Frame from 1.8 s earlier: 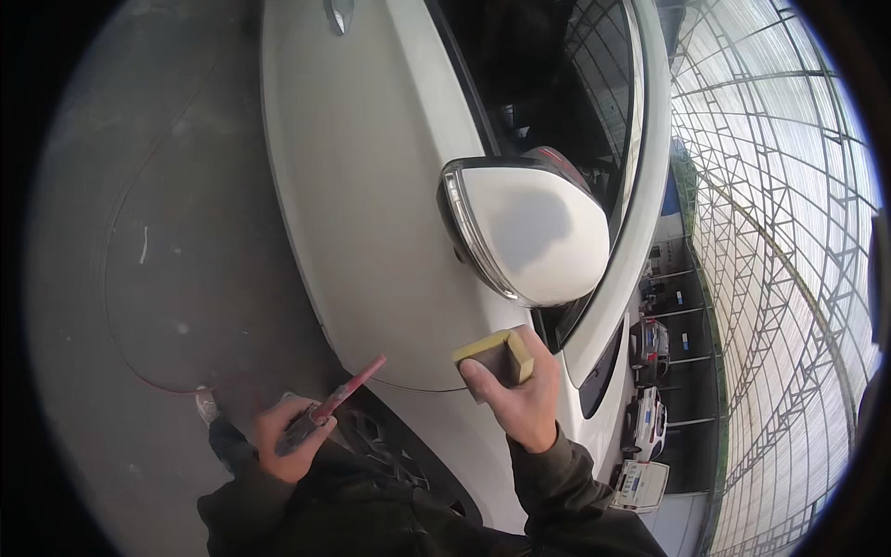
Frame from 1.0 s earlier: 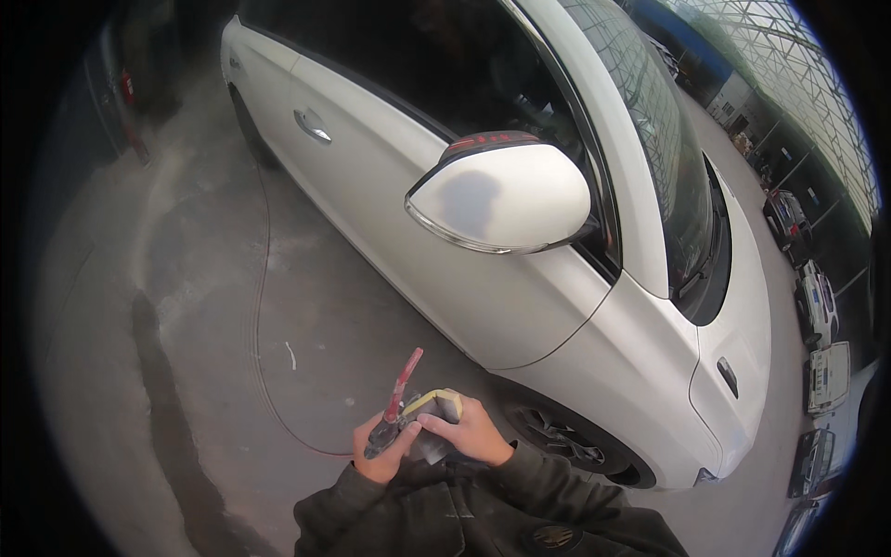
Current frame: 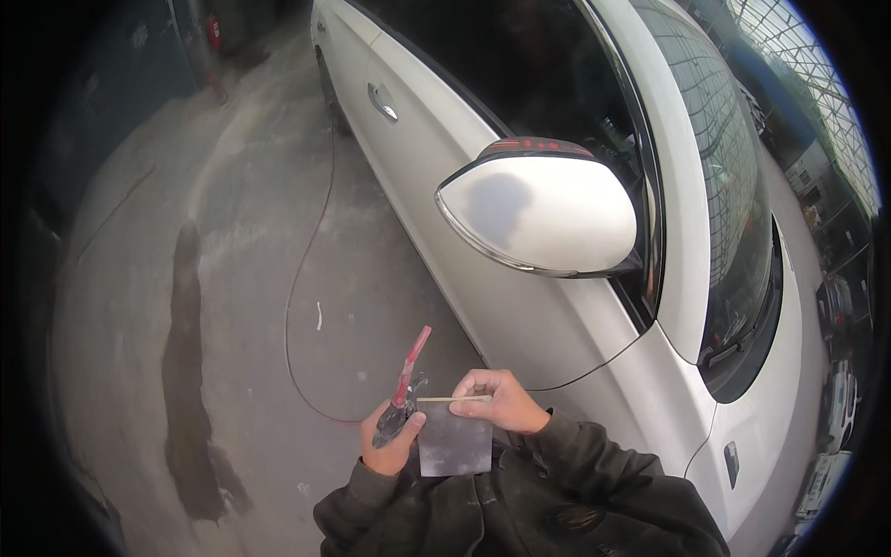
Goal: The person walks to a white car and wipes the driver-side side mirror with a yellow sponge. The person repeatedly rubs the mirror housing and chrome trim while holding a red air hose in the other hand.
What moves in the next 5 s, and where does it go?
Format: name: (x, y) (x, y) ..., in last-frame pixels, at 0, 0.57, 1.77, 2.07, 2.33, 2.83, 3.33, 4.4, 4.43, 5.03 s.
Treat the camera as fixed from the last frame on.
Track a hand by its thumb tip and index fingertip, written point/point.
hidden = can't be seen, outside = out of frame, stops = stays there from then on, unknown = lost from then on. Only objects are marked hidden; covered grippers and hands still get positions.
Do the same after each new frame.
yellow and gray sanding sponge: (455, 434) (478, 430) (540, 197) (531, 201) (554, 210) (516, 193) (541, 210) (510, 242) (507, 238) (557, 270)
air blow gun with red nozzle and hose: (398, 400) (398, 404) (458, 418) (458, 418) (457, 418) (461, 416) (453, 416) (369, 403) (365, 403) (349, 397)
left hand: (420, 412)/(411, 416) (431, 418)/(423, 423) (467, 427)/(454, 416) (468, 427)/(455, 417) (467, 428)/(454, 419) (471, 425)/(458, 415) (461, 424)/(448, 415) (376, 416)/(369, 412) (373, 416)/(367, 412) (360, 414)/(356, 410)
right hand: (455, 409)/(454, 397) (482, 401)/(484, 400) (546, 268)/(487, 226) (528, 259)/(479, 224) (549, 271)/(499, 231) (523, 257)/(475, 223) (532, 271)/(498, 227) (497, 276)/(490, 229) (490, 275)/(480, 229) (511, 291)/(517, 243)

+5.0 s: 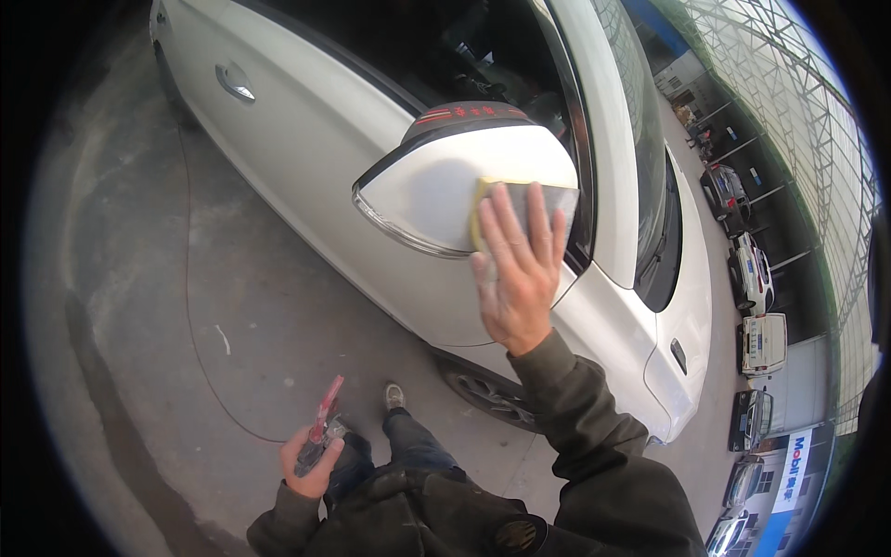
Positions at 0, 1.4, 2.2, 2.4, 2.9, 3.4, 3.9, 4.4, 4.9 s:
yellow and gray sanding sponge: (525, 223) (477, 376) (485, 348) (489, 347) (443, 381) (449, 385) (463, 419) (435, 409) (516, 311)
air blow gun with red nozzle and hose: (317, 432) (385, 431) (395, 402) (391, 399) (415, 381) (414, 385) (422, 397) (366, 396) (371, 407)
left hand: (340, 444)/(332, 441) (413, 429)/(409, 439) (416, 400)/(403, 392) (411, 398)/(400, 393) (435, 395)/(406, 371) (434, 388)/(409, 376) (440, 406)/(426, 390) (396, 409)/(393, 401) (396, 416)/(383, 403)
right hand: (471, 256)/(474, 201) (490, 332)/(468, 346) (482, 333)/(466, 326) (489, 322)/(467, 320) (437, 376)/(429, 359) (447, 378)/(444, 354) (455, 397)/(426, 361) (432, 399)/(427, 377) (496, 316)/(496, 294)

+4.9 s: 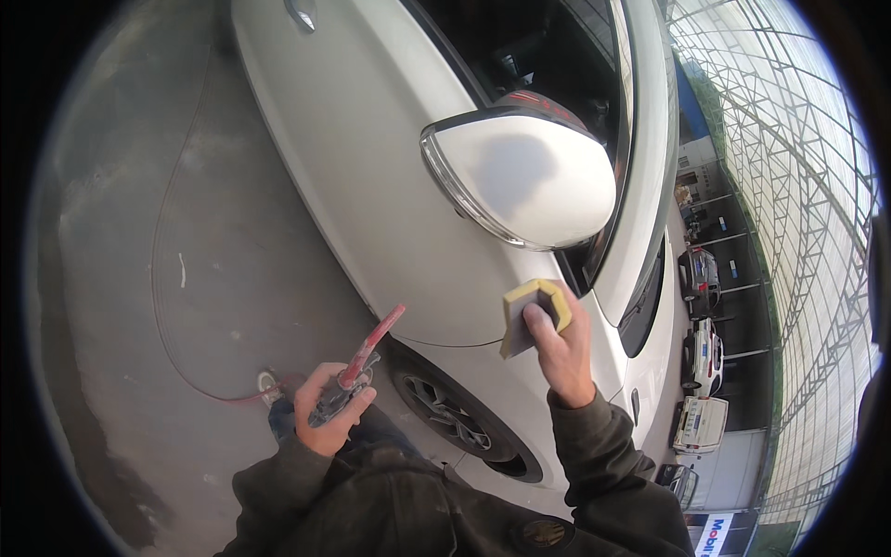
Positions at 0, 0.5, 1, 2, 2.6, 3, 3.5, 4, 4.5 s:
yellow and gray sanding sponge: (533, 313) (534, 221) (557, 228) (561, 235) (564, 232) (566, 231) (550, 218) (556, 209) (560, 212)
air blow gun with red nozzle and hose: (347, 379) (369, 385) (379, 370) (379, 368) (369, 361) stops
left hand: (372, 395)/(359, 378) (380, 397)/(370, 379) (384, 381)/(372, 364) (383, 380)/(371, 362) (374, 373)/(361, 356) stops
right hand: (515, 313)/(517, 293) (507, 218)/(533, 194) (528, 231)/(548, 202) (529, 225)/(538, 205) (539, 225)/(543, 204) (545, 223)/(545, 205) (524, 207)/(526, 191) (530, 208)/(531, 189) (535, 216)/(529, 188)

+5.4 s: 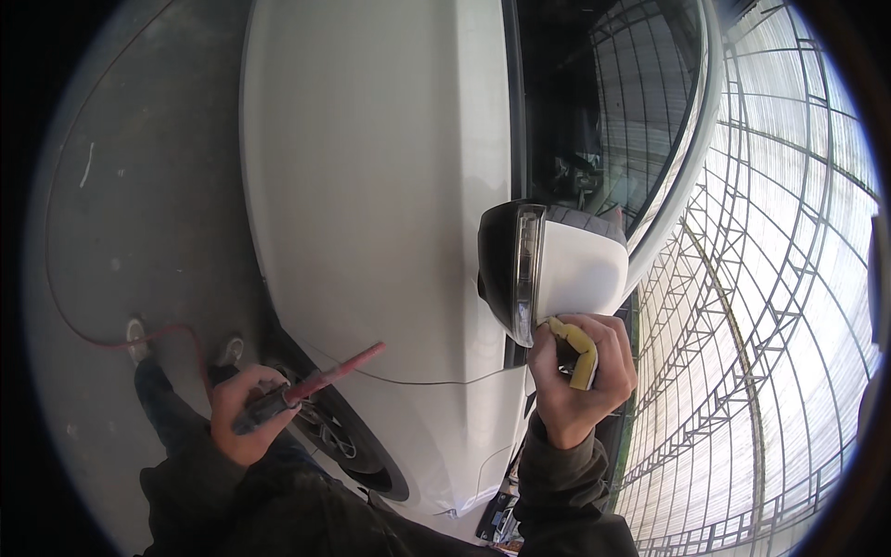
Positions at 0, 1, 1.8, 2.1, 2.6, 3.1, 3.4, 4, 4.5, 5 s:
yellow and gray sanding sponge: (578, 351) (580, 347) (583, 353) (578, 352) (576, 346) (577, 347) (580, 334) (573, 354) (560, 343) (563, 345)
right hand: (545, 331)/(564, 319) (549, 325)/(569, 315) (554, 326)/(573, 323) (548, 322)/(567, 318) (553, 314)/(568, 313) (550, 319)/(565, 312) (552, 313)/(566, 309) (540, 338)/(559, 331) (522, 322)/(551, 328) (530, 326)/(556, 334)

